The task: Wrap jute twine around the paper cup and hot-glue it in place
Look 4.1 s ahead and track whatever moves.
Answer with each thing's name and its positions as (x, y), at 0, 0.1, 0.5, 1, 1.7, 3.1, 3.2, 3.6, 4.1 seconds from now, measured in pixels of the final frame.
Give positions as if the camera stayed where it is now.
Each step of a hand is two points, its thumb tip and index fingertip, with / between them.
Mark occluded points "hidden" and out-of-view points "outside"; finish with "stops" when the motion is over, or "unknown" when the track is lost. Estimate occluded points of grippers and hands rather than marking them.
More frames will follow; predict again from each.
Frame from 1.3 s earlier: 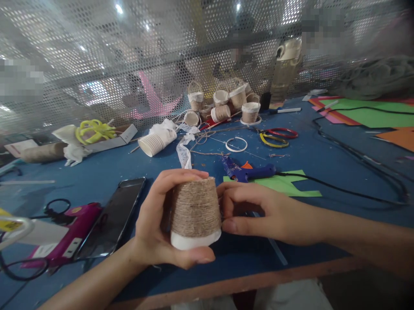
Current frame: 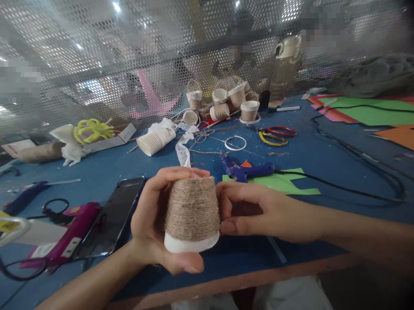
twine-wrapped paper cup: (192, 214) (191, 215) (191, 210) (195, 199) (193, 205) (195, 194) (194, 194) (189, 197) (192, 220)
jute twine strand: (220, 223) (219, 223) (219, 221) (219, 212) (218, 219) (221, 202) (220, 202) (219, 202) (220, 207)
left hand: (203, 294)/(188, 179) (205, 292)/(190, 179) (233, 280)/(205, 172) (206, 232)/(194, 165) (219, 258)/(195, 170) (210, 236)/(189, 160) (208, 234)/(187, 161) (196, 215)/(196, 172) (187, 205)/(210, 192)
right hand: (217, 235)/(238, 229) (217, 235)/(237, 228) (216, 232)/(234, 226) (218, 219)/(233, 216) (216, 228)/(234, 223) (219, 209)/(233, 211) (219, 210)/(234, 212) (222, 204)/(231, 207) (224, 205)/(226, 204)

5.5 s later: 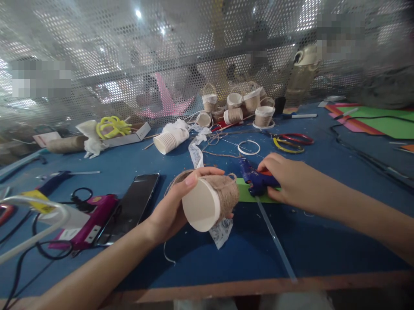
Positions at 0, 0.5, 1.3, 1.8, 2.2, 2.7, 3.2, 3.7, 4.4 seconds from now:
twine-wrapped paper cup: (210, 201) (212, 207) (205, 197) (203, 192) (200, 190) (201, 188) (204, 185) stops
blue hot glue gun: (255, 179) (270, 158) (305, 196) (291, 200) (295, 200) (292, 190) (289, 195) (289, 196) (286, 194)
jute twine strand: (232, 177) (233, 181) (225, 171) (223, 173) (222, 171) (218, 170) (223, 170) (224, 171) (226, 172)
left hand: (198, 175)/(223, 175) (197, 186)/(219, 179) (192, 186)/(212, 169) (195, 188)/(209, 170) (196, 197)/(202, 167) (196, 202)/(200, 164) (202, 200)/(204, 163) (206, 201)/(203, 163) (210, 201)/(205, 164)
right hand: (271, 186)/(262, 176) (265, 166)/(264, 159) (293, 186)/(287, 194) (272, 186)/(275, 198) (268, 196)/(279, 197) (269, 194)/(283, 194) (264, 195)/(281, 195) stops

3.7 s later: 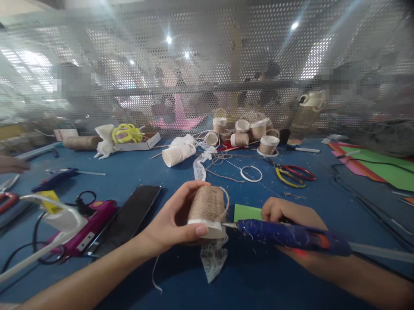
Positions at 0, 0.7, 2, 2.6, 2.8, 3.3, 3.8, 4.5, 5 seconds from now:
jute twine strand: (228, 201) (229, 202) (233, 207) (230, 204) (229, 202) (228, 199) (228, 197) (227, 195) (223, 192)
left hand: (207, 230)/(208, 188) (210, 230)/(209, 189) (215, 235)/(213, 191) (212, 231)/(210, 189) (210, 227)/(209, 187) (205, 222)/(207, 186) (203, 221)/(208, 186) (205, 217)/(207, 186) (203, 209)/(205, 184)

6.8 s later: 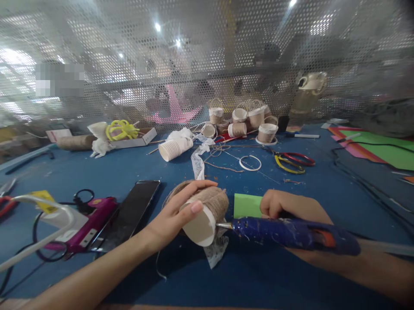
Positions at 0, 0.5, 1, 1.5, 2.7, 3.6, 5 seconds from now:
jute twine strand: (224, 192) (221, 187) (223, 190) (220, 186) (218, 184) (215, 179) (217, 180)
left hand: (204, 200)/(216, 186) (198, 194)/(213, 187) (204, 199)/(215, 187) (199, 194)/(213, 183) (200, 192)/(212, 185) (197, 183)/(209, 182) (198, 184)/(211, 185)
right hand: (274, 228)/(280, 227) (272, 230)/(285, 229) (272, 223)/(289, 226) (273, 225)/(286, 227) (277, 220)/(290, 224) (275, 227)/(288, 227) (274, 221)/(290, 227)

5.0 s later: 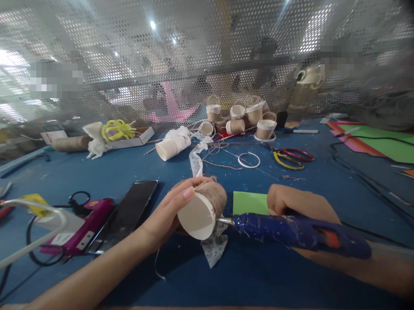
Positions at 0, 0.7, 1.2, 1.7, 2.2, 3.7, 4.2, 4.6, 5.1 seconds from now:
twine-wrapped paper cup: (202, 210) (196, 203) (204, 217) (215, 237) (214, 233) (214, 213) (213, 210) stops
blue hot glue gun: (294, 232) (261, 207) (249, 194) stops
jute twine strand: (214, 179) (215, 195) (225, 223) (240, 230) (237, 239) (237, 229) (235, 221) stops
left hand: (194, 184)/(209, 183) (186, 187)/(196, 175) (202, 217)/(208, 186) (229, 270)/(228, 210) (228, 263)/(227, 206) (215, 226)/(213, 186) (211, 221)/(210, 184) stops
right hand: (273, 219)/(289, 224) (265, 205)/(253, 195) (263, 195)/(248, 180) (249, 226)/(235, 220) (250, 238)/(249, 242) (247, 235)/(249, 245) (251, 229)/(239, 227) (253, 230)/(237, 230) (257, 234)/(235, 231)

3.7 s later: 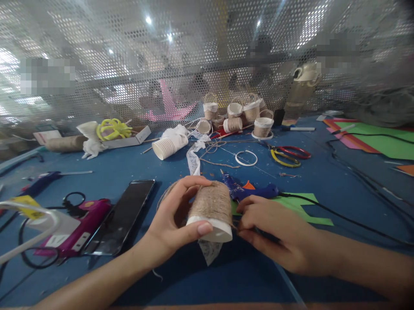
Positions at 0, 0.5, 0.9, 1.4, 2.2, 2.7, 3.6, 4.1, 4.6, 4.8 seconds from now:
jute twine strand: (234, 227) (231, 219) (230, 219) (228, 220) (227, 223) (227, 228) (227, 230) (227, 230) (227, 231) (227, 233)
left hand: (211, 225)/(209, 185) (207, 219)/(207, 183) (207, 217)/(207, 182) (207, 217)/(207, 182) (210, 221)/(209, 184) (213, 225)/(210, 189) (217, 227)/(212, 190) (217, 229)/(213, 191) (218, 233)/(214, 193) (219, 235)/(214, 194)
right hand: (244, 233)/(246, 243) (248, 227)/(235, 225) (250, 228)/(234, 228) (253, 231)/(232, 229) (255, 233)/(231, 232) (250, 236)/(229, 237) (251, 240)/(227, 237) (252, 241)/(228, 238) (252, 242)/(226, 238) (253, 244)/(228, 242)

